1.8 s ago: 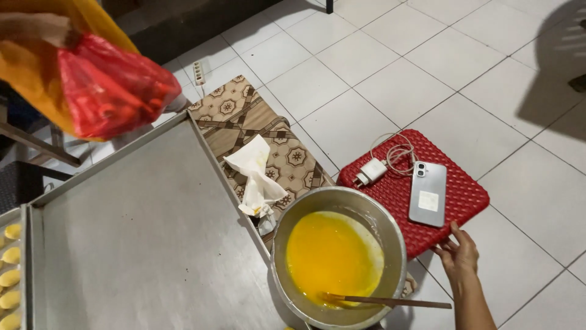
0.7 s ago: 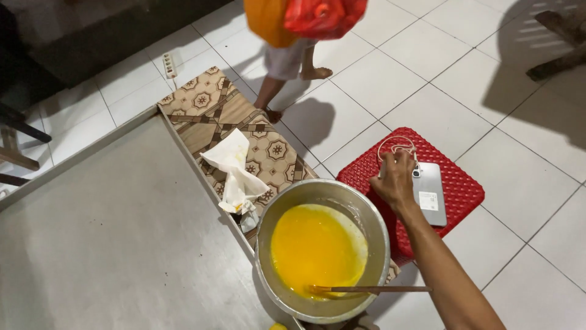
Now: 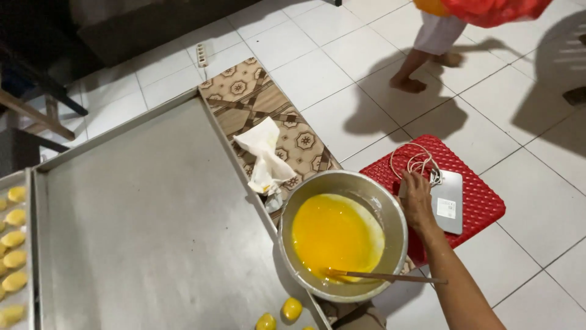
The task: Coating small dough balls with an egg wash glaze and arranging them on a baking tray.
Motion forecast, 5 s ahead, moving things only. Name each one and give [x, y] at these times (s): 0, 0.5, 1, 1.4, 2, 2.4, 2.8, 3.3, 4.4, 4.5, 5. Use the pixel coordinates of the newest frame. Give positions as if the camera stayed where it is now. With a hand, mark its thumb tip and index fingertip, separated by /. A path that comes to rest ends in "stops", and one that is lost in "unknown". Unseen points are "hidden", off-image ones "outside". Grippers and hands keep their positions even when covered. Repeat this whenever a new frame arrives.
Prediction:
white charger with cable: [409, 180] [401, 215] stops
thin brown-handled brush: [386, 277] [386, 277] [345, 259] [354, 265] [383, 260] [393, 247] [392, 250] [396, 252] [386, 233] [389, 233] [393, 235]
yellow dough ball: hidden outside outside outside outside [288, 299] [304, 276] [303, 275] [292, 271] [297, 272] [309, 270]
right hand: [394, 200]/[400, 171] [427, 279]/[417, 237] [338, 291]/[338, 273] [353, 298]/[345, 281] [400, 283]/[396, 279] [426, 266]/[413, 269] [420, 265]/[409, 267] [420, 267]/[411, 263] [410, 242]/[397, 245] [418, 242]/[403, 246] [422, 242]/[407, 245]

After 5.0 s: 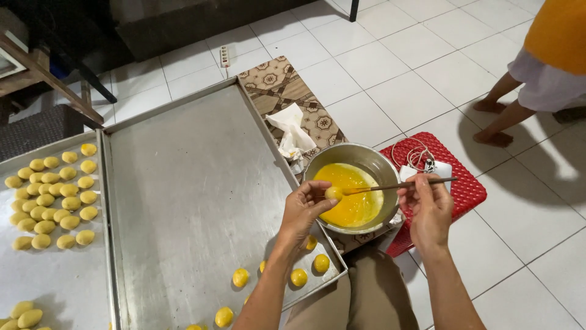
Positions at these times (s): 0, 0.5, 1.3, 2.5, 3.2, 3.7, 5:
thin brown-handled brush: [400, 185] [396, 183] [404, 184] [400, 175] [397, 175] [386, 190] [408, 184]
right hand: [423, 176]/[411, 178] [413, 175]/[403, 180] [428, 173]/[416, 178] [420, 162]/[409, 165] [415, 162]/[404, 165] [402, 180]/[392, 184] [430, 175]/[420, 176]

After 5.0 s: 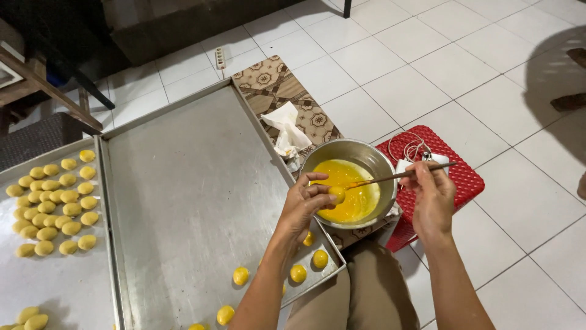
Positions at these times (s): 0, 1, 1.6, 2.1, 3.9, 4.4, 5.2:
thin brown-handled brush: [401, 175] [411, 182] [376, 192] [378, 192] [356, 188] [362, 193] [403, 185]
yellow dough ball: [336, 194] [323, 189] [200, 299] [211, 295] [218, 290] stops
yellow dough ball: hidden hidden outside outside hidden [104, 310] [327, 201]
left hand: [335, 198]/[326, 176] [311, 190]/[311, 172] [197, 307]/[189, 281] [206, 302]/[199, 278] outside [113, 316]/[98, 301] [334, 211]/[325, 180]
right hand: [422, 165]/[412, 166] [425, 179]/[423, 174] [382, 188]/[378, 184] [383, 187]/[380, 185] [362, 189]/[361, 184] [366, 189]/[359, 187] [428, 181]/[417, 184]

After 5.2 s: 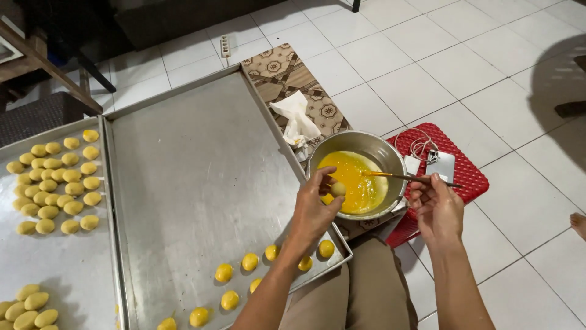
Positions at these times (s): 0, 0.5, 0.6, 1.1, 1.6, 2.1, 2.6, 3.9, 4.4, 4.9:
thin brown-handled brush: [412, 179] [409, 180] [406, 179] [412, 177] [407, 179] [388, 182] [415, 176] [383, 188] [413, 179] [413, 180]
left hand: [343, 201]/[335, 169] [345, 200]/[337, 166] [346, 201]/[338, 166] [351, 203]/[337, 176] [341, 197]/[331, 180] [332, 195]/[323, 179] [341, 196]/[333, 180] [330, 188]/[329, 179] [345, 198]/[336, 179] [345, 198]/[336, 178]
right hand: [438, 175]/[426, 178] [434, 170]/[422, 174] [430, 168]/[418, 172] [435, 167]/[422, 170] [430, 169]/[416, 172] [400, 174]/[391, 178] [439, 168]/[426, 171] [394, 180]/[386, 184] [435, 172]/[423, 174] [435, 173]/[422, 173]

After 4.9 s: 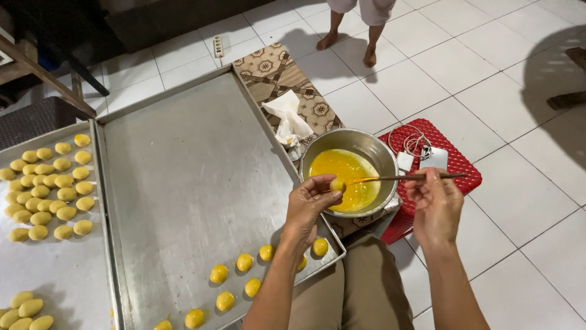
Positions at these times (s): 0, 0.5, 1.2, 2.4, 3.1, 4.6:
thin brown-handled brush: [409, 177] [377, 191] [408, 175] [384, 185] [410, 179] [412, 166]
right hand: [431, 169]/[418, 170] [384, 184]/[375, 188] [433, 164]/[420, 167] [386, 180]/[380, 187] [433, 169]/[421, 172] [435, 154]/[421, 157]

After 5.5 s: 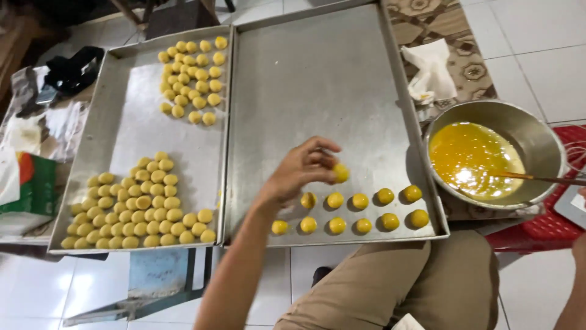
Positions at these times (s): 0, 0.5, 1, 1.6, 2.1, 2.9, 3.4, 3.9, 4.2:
thin brown-handled brush: hidden hidden [508, 161] [462, 177] [517, 178] [562, 178] [557, 178] [568, 174] [574, 180]
yellow dough ball: [340, 172] [273, 212] [276, 211] stops
yellow dough ball: [205, 215] [205, 215] [205, 215] [200, 212] [196, 210] [446, 165] [466, 163] [465, 165] [461, 163]
left hand: [336, 178]/[338, 149] [270, 214]/[274, 197] [270, 202]/[273, 194] [190, 223]/[191, 206] [199, 214]/[198, 200] [452, 180]/[456, 150] [472, 178]/[472, 139] [469, 181]/[469, 135] [469, 178]/[463, 133]

